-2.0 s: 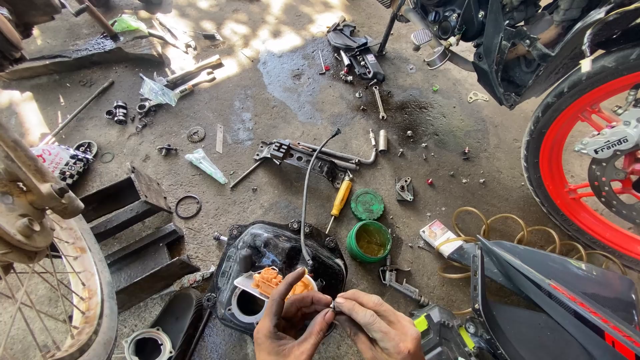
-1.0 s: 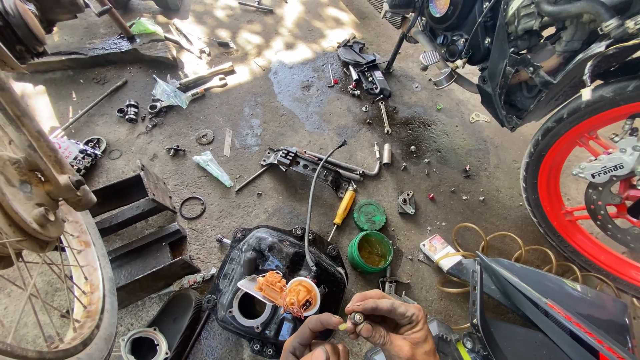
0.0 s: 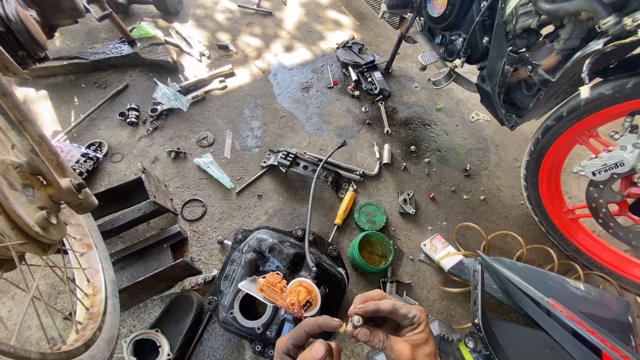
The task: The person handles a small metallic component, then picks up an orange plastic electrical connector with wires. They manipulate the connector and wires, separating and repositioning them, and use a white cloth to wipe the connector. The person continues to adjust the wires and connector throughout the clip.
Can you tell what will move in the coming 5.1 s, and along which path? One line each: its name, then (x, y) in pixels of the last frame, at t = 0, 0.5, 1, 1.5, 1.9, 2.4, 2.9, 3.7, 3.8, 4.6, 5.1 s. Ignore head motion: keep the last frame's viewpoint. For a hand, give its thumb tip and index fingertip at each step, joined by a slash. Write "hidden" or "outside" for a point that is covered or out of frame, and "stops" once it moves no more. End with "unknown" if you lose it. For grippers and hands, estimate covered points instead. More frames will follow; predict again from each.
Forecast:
left hand: (321, 342)/(334, 323) (324, 338)/(335, 324) (326, 338)/(339, 329) (325, 337)/(335, 320) (328, 338)/(340, 325) (332, 331)/(339, 314) (324, 333)/(336, 315) (317, 332)/(332, 314) (321, 336)/(333, 316) (331, 338)/(345, 318) (325, 334)/(339, 309)
right hand: (360, 334)/(359, 314) (361, 334)/(358, 315) (362, 336)/(360, 314) (356, 336)/(358, 310) (352, 331)/(372, 299) (354, 331)/(379, 307) (354, 334)/(385, 305) (359, 340)/(387, 306) (359, 341)/(387, 307) (359, 337)/(391, 303) (361, 339)/(394, 305)

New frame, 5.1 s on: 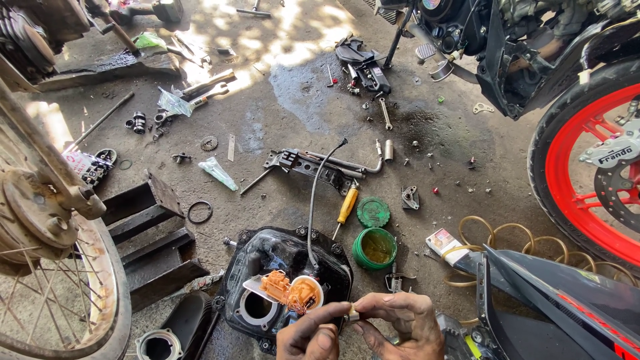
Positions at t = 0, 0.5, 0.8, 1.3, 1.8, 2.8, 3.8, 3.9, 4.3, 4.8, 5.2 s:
small silver cylindrical metal component: (353, 315) (354, 313) (355, 313) (353, 313) (357, 304) (350, 305) (352, 305) (352, 305) (352, 302) (350, 302) (347, 305)
left hand: (327, 329)/(342, 305) (331, 329)/(342, 304) (331, 329)/(348, 308) (328, 332)/(344, 311) (316, 336)/(335, 314) (339, 344)/(342, 311) (348, 340)/(346, 323) (344, 349)/(344, 313) (337, 348)/(340, 313) (342, 350)/(341, 312) (354, 351)/(344, 312)
right hand: (362, 333)/(393, 300) (366, 332)/(394, 295) (363, 328)/(389, 290) (365, 317)/(376, 284) (374, 305)/(368, 281) (365, 312)/(360, 302) (367, 311)/(360, 302) (366, 312)/(359, 301) (363, 312)/(359, 299) (354, 323)/(371, 300) (356, 325)/(371, 309)

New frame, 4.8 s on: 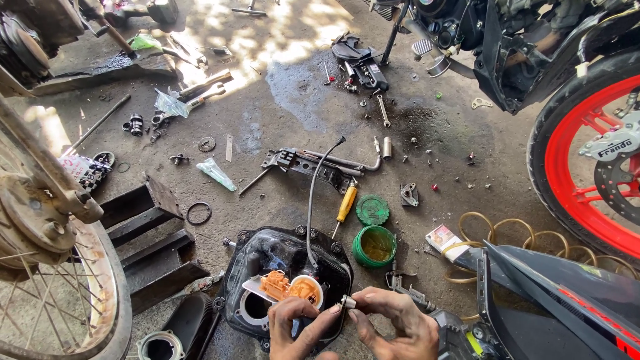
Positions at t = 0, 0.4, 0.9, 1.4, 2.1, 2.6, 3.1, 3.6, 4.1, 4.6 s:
left hand: (340, 350)/(339, 312) (352, 351)/(342, 311) (348, 342)/(341, 299) (355, 351)/(351, 314) (363, 343)/(350, 313) (368, 342)/(352, 310) (366, 338)/(352, 311) (366, 352)/(352, 303) (358, 333)/(350, 296) (368, 323)/(357, 297)
right hand: (352, 323)/(368, 299) (354, 325)/(368, 309) (356, 327)/(378, 306) (357, 327)/(383, 302) (362, 326)/(386, 293) (363, 325)/(390, 294) (366, 314)/(382, 287) (373, 307)/(365, 288) (371, 301)/(355, 286) (370, 301)/(364, 285)

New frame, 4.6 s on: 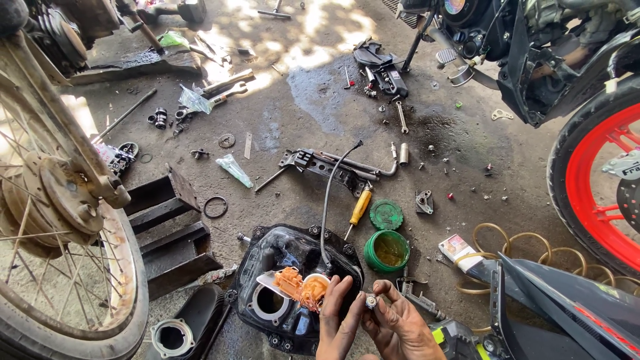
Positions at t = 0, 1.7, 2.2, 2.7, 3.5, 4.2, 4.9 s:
small silver cylindrical metal component: (371, 301) hidden hidden (390, 281) (341, 327) (326, 331) (284, 308)
left hand: (379, 326)/(370, 298) outside (109, 347)/outside outside (327, 339)/(322, 332) (328, 341)/(320, 325) (289, 320)/(279, 306)
right hand: (381, 304)/(376, 288) (420, 232)/(405, 221) unknown

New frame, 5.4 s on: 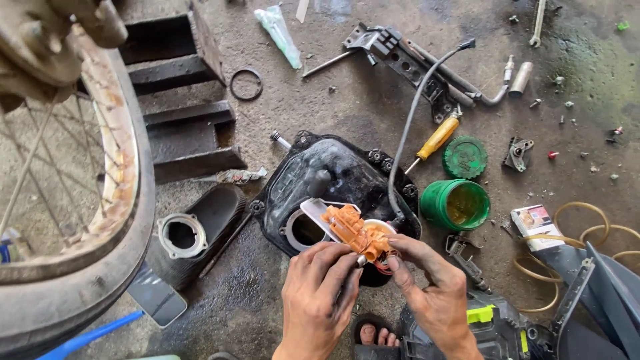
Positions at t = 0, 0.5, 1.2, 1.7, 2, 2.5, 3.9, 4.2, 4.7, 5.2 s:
small silver cylindrical metal component: (361, 260) (364, 260) (362, 258) (364, 258) (365, 257) (361, 259) (362, 260) (362, 263) (355, 268) (346, 275)
orange and white plastic fuel pump assembly with wires and hose: (360, 233) (353, 234) (358, 231) (358, 231) (359, 231) (359, 232) (358, 234) (361, 234) (369, 237) (373, 239)
left hand: (358, 273)/(355, 255) (359, 273)/(361, 256) (359, 272)/(361, 254) (361, 270)/(364, 253) (363, 269)/(364, 255) (360, 272)/(362, 256) (361, 271)/(363, 257) (356, 270)/(361, 257) (349, 272)/(354, 259) (341, 278)/(342, 267)
right hand: (388, 267)/(391, 241) (388, 262)/(392, 239) (394, 261)/(397, 236) (393, 261)/(397, 236) (393, 261)/(397, 236) (391, 263)/(397, 237) (391, 262)/(397, 239) (395, 262)/(399, 239) (401, 267)/(409, 243) (402, 267)/(412, 246)

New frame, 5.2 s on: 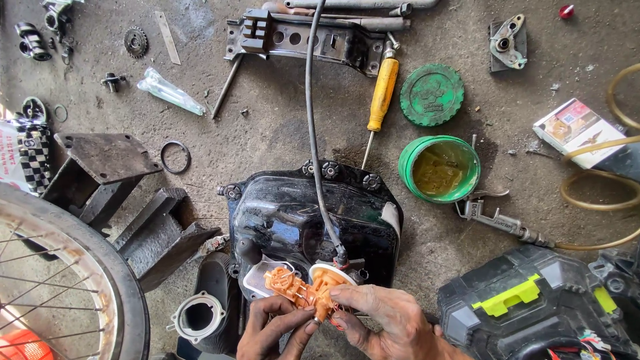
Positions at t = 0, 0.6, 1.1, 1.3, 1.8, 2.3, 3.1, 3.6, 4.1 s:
small silver cylindrical metal component: (317, 320) (318, 324) (320, 315) (321, 327) (317, 351) outside hidden hidden hidden
orange and white plastic fuel pump assembly with wires and hose: (308, 289) (308, 291) (308, 289) (309, 299) (297, 309) outside outside outside outside
left hand: (313, 325)/(309, 314) (314, 328)/(309, 318) (318, 322)/(313, 311) (294, 328)/(291, 309) outside/(271, 352) outside outside outside (340, 351)/(350, 338)
right hand: (338, 320)/(336, 294) (335, 322)/(337, 298) (340, 321)/(338, 295) (338, 336)/(338, 297) (340, 314)/(321, 278) outside/(301, 351) unknown

